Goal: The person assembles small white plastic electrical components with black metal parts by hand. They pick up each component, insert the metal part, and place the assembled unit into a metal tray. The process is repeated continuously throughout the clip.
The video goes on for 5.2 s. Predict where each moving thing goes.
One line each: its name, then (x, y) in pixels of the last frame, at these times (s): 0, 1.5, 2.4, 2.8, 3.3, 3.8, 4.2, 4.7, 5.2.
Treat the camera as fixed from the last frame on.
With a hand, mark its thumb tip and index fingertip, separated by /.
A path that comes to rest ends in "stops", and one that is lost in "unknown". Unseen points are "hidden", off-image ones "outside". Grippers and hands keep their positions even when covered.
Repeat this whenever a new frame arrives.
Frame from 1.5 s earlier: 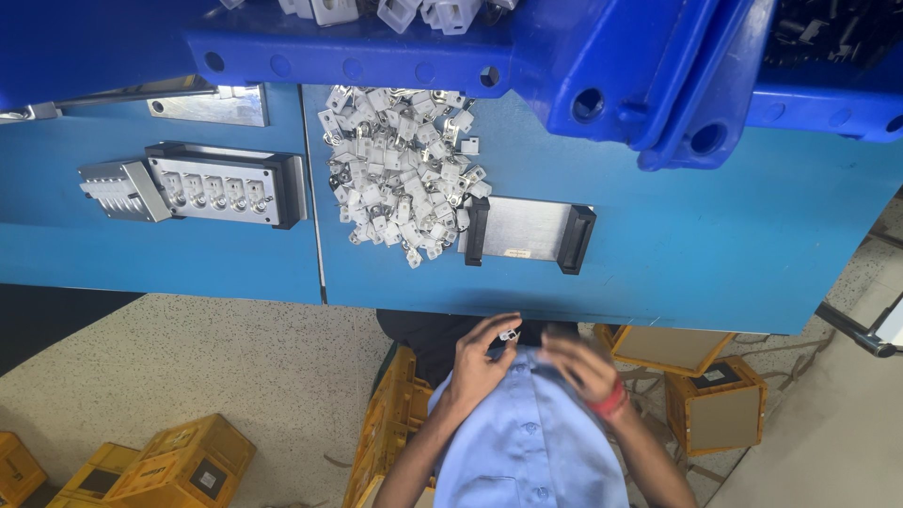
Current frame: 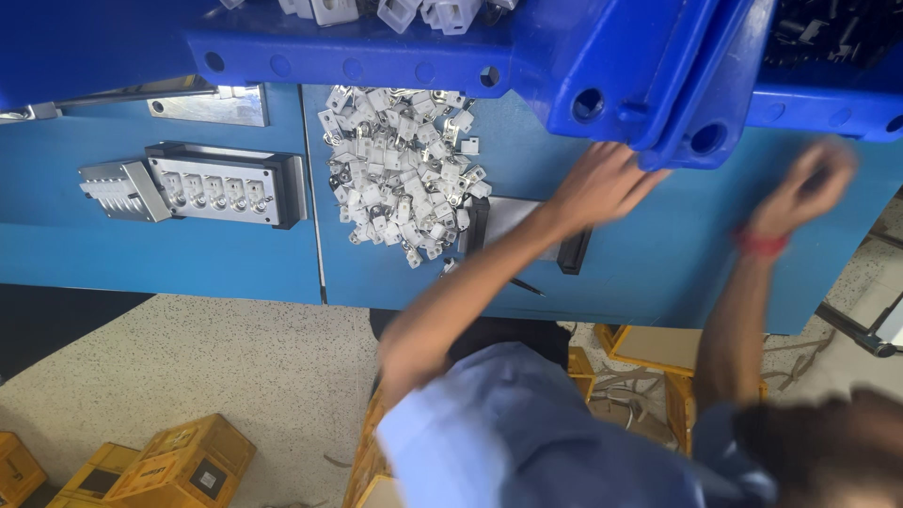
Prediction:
pile of small black metal parts: hidden hidden hidden (693, 237) (674, 255) (666, 245) stops
left hand: (635, 191)/(651, 170) (687, 179)/(704, 144) (712, 190)/(731, 146) (722, 211)/(743, 164) (665, 254)/(700, 215) (623, 294)/(644, 281) (619, 300)/(629, 288) (609, 302)/(603, 291) (593, 310)/(596, 303)
right hand: (790, 149)/(787, 149) (699, 28)/(708, 29) (788, 72)/(785, 67) (732, 195)/(759, 158) (708, 254)/(726, 217) (648, 299)/(670, 290) (626, 313)/(648, 304) (651, 297)/(664, 291) (624, 308)/(638, 297)

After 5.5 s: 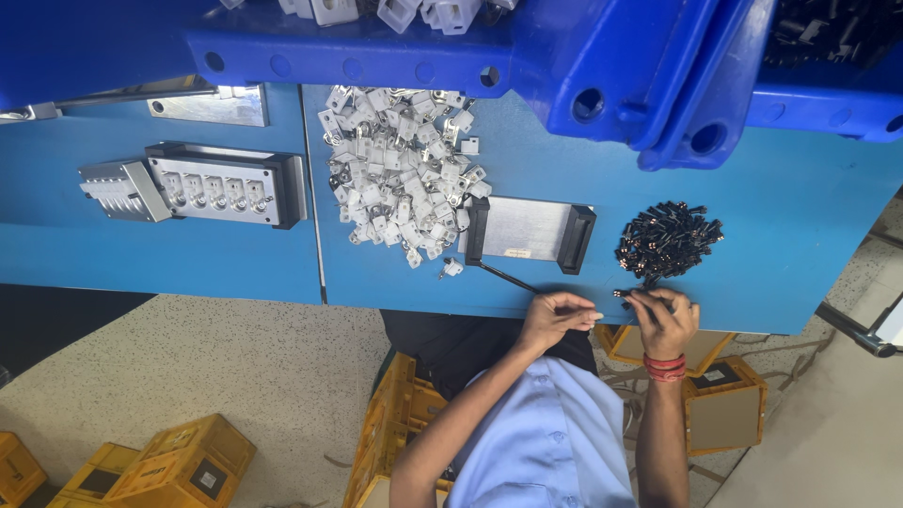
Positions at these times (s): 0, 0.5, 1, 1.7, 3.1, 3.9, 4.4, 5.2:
thin black pen-like tool: (505, 277) (505, 277) (505, 277) (505, 277) (512, 279) (478, 282) stops
small black metal part: (619, 292) (619, 292) (619, 292) hidden (573, 292) stops
left hand: (591, 312)/(592, 305) (595, 323)/(597, 311) (592, 308)/(587, 296) (625, 319)/(616, 316) (560, 298)/(566, 281) (491, 297)/(502, 281) stops
right hand: (629, 301)/(639, 295) (601, 331)/(618, 330) (602, 312)/(618, 298) (652, 313)/(661, 309) (580, 302)/(588, 287) (638, 282)/(625, 263) (606, 274)/(611, 260) (643, 261)/(644, 252)

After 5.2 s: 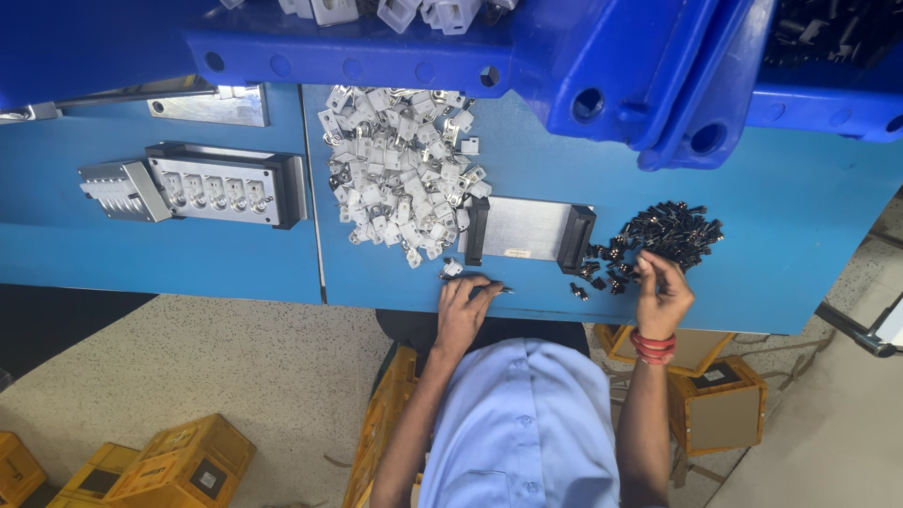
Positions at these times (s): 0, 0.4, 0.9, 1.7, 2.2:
thin black pen-like tool: (477, 284) (477, 283) (477, 283) (519, 312) hidden
left hand: (495, 296)/(499, 285) (494, 296)/(500, 285) (494, 296)/(500, 287) (522, 322)/(518, 301) (340, 299)/(334, 267)
right hand: (642, 261)/(643, 251) (645, 288)/(639, 274) (641, 295)/(641, 280) (549, 335)/(544, 322) (533, 318)/(524, 312)

